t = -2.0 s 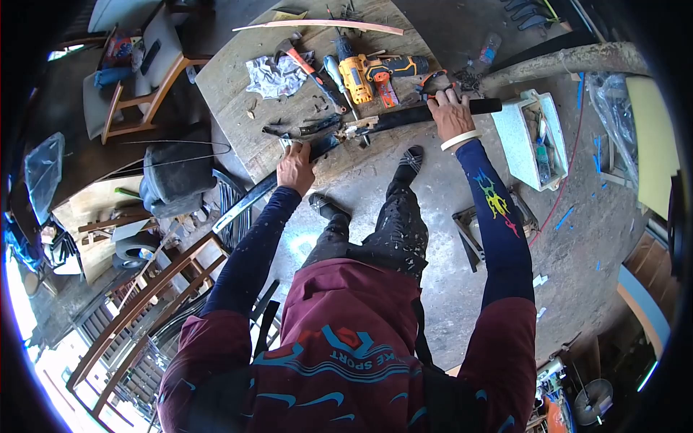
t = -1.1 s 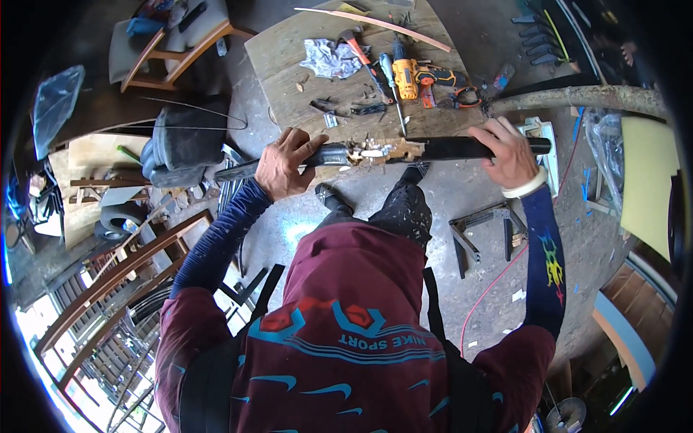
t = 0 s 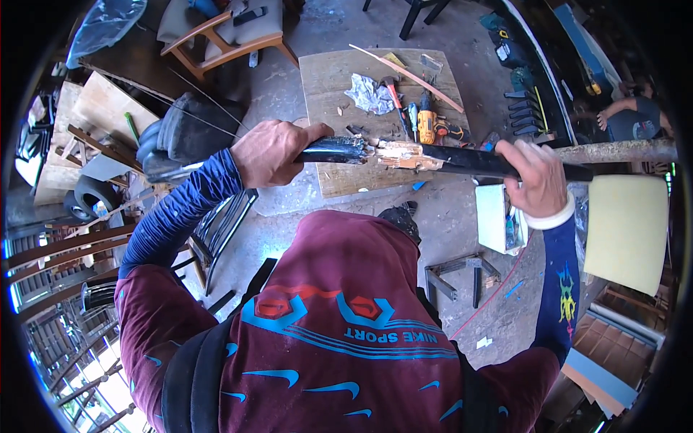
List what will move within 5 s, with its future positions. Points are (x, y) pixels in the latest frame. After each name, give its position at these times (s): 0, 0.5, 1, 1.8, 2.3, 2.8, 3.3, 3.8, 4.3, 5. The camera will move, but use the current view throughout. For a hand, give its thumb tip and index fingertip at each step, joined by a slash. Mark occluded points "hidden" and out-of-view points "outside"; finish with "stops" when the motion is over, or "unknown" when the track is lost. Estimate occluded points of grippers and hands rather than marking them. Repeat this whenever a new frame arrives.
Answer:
long curved black wooden chair piece: (260, 157) (311, 206) (354, 201) (392, 111) (389, 83) (379, 72) (363, 85) (375, 86) (368, 79) (360, 88)
short straight black wooden chair piece: (493, 165) (485, 160) (495, 149) hidden hidden outside outside hidden hidden outside
left hand: (302, 159)/(327, 136) (341, 216)/(350, 168) (368, 209)/(371, 166) (444, 97)/(442, 57) (406, 86)/(407, 66) (402, 70)/(400, 62) (410, 65)/(408, 55) (427, 55)/(416, 45) (418, 36)/(402, 26) (399, 57)/(389, 48)
right hand: (516, 176)/(502, 144) (502, 152)/(502, 144) (500, 134)/(513, 114) unknown

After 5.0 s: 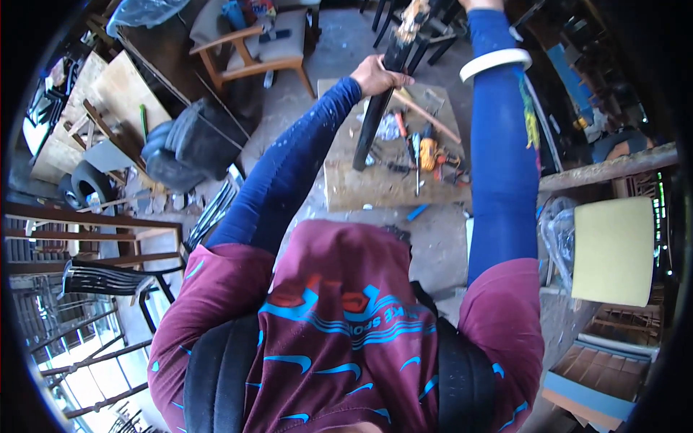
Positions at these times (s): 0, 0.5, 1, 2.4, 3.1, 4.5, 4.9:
long curved black wooden chair piece: (376, 108) (404, 102) (365, 89) (146, 50) (233, 120) (359, 103) (416, 131)
short straight black wooden chair piece: (433, 9) (562, 57) (532, 132) (345, 179) (363, 194) (362, 191) (366, 201)
left hand: (412, 84)/(403, 76) (375, 134)/(378, 117) (306, 106)/(329, 79) (83, 92)/(100, 54) (211, 126)/(236, 104) (323, 171)/(313, 176) (333, 175)/(326, 186)

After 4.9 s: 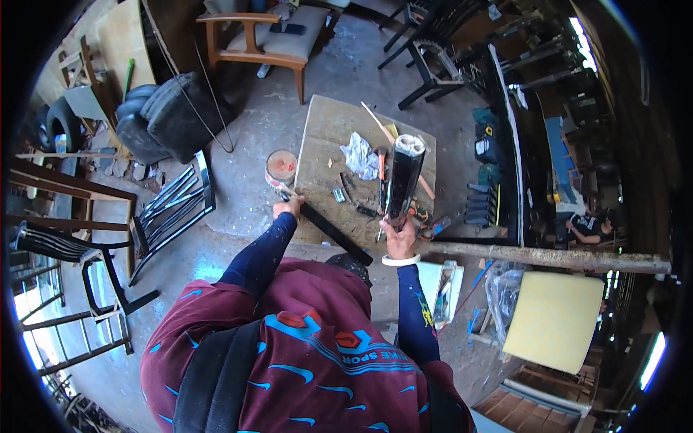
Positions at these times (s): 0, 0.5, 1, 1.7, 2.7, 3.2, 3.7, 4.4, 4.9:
long curved black wooden chair piece: (402, 184) (553, 173) (525, 132) (504, 131) (481, 139) (491, 257) (508, 281) (507, 279) (462, 244)
short straight black wooden chair piece: (328, 228) (374, 152) (371, 168) (362, 177) (348, 198) (359, 228) (373, 236) (375, 235) (352, 222)
left hand: (303, 194)/(292, 201) (393, 139)/(392, 121) (384, 184)/(386, 156) (375, 192)/(380, 165) (390, 204)/(392, 175) (402, 257)/(407, 228) (406, 267)/(416, 247) (412, 262)/(418, 243) (410, 246)/(405, 230)
right hand: (382, 220)/(392, 211) (548, 150)/(546, 150) (559, 92)/(555, 92) (529, 91)/(529, 90) (544, 95)/(535, 91) (549, 279)/(557, 245) (548, 296)/(556, 262) (549, 298)/(556, 270) (586, 298)/(599, 230)

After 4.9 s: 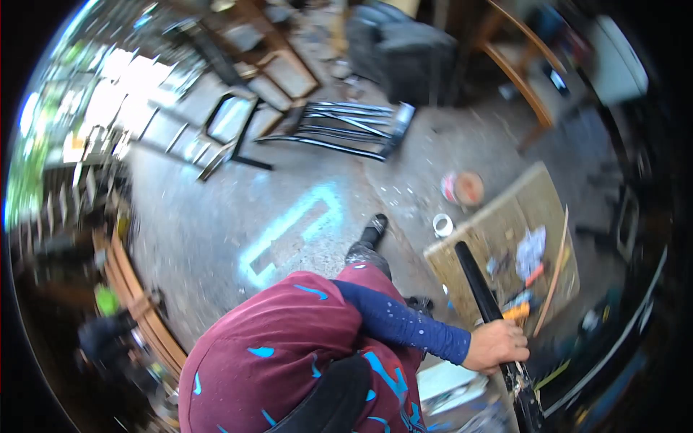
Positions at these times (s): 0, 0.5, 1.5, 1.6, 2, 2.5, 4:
long curved black wooden chair piece: (531, 417) outside outside outside outside outside outside
short straight black wooden chair piece: (488, 309) (326, 349) (273, 384) (277, 383) (316, 376) (324, 386) (310, 394)
left hand: (499, 368)/(512, 357) (375, 345)/(361, 350) (287, 383)/(279, 383) (293, 382)/(284, 381) (342, 372)/(330, 370) (344, 376)/(335, 375) (341, 397)/(330, 393)

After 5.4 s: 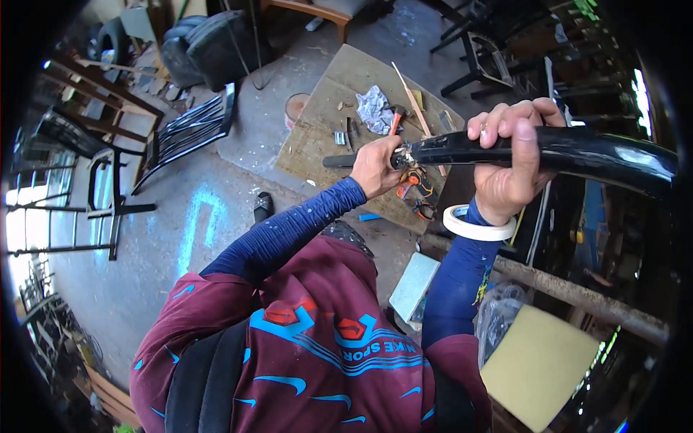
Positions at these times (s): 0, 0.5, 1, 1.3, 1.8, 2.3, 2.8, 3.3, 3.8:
long curved black wooden chair piece: (536, 148) (510, 108) (510, 111) (518, 118) (526, 140) (509, 136) (518, 129) (535, 68) (252, 181)
short straight black wooden chair piece: (368, 160) (369, 153) (372, 157) (373, 156) (369, 155) (369, 159) (366, 147) (326, 184) (287, 364)
left hand: (403, 161)/(401, 149) (404, 163)/(403, 145) (406, 172)/(404, 154) (409, 170)/(408, 152) (409, 169)/(405, 153) (405, 171)/(401, 153) (403, 158)/(404, 143) (383, 163)/(376, 157) (295, 330)/(296, 321)
right hand: (521, 131)/(532, 98) (513, 97)/(523, 63) (522, 96)/(532, 77) (523, 103)/(534, 88) (541, 127)/(550, 116) (533, 129)/(544, 106) (524, 102)/(535, 105) (561, 10)/(556, 28) (204, 171)/(222, 166)

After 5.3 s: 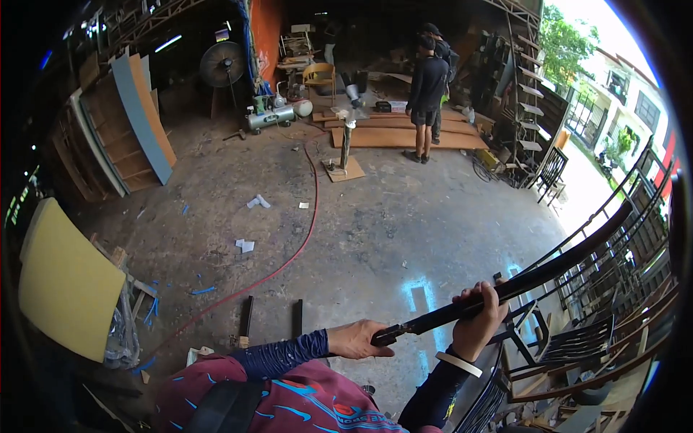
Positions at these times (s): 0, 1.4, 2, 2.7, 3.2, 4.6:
long curved black wooden chair piece: (514, 286) (500, 290) (502, 271) (500, 283) (501, 295) outside
short straight black wooden chair piece: (363, 341) (348, 336) (317, 301) (323, 305) (329, 306) (406, 356)
left hand: (395, 355)/(386, 346) (366, 353)/(368, 346) (380, 329)/(377, 306) (383, 317)/(381, 300) (389, 319)/(388, 306) (406, 399)/(415, 394)
right hand: (490, 281)/(500, 278) (441, 297)/(459, 282) (462, 264)/(474, 253) (466, 272)/(473, 265) (470, 280)/(474, 278) outside

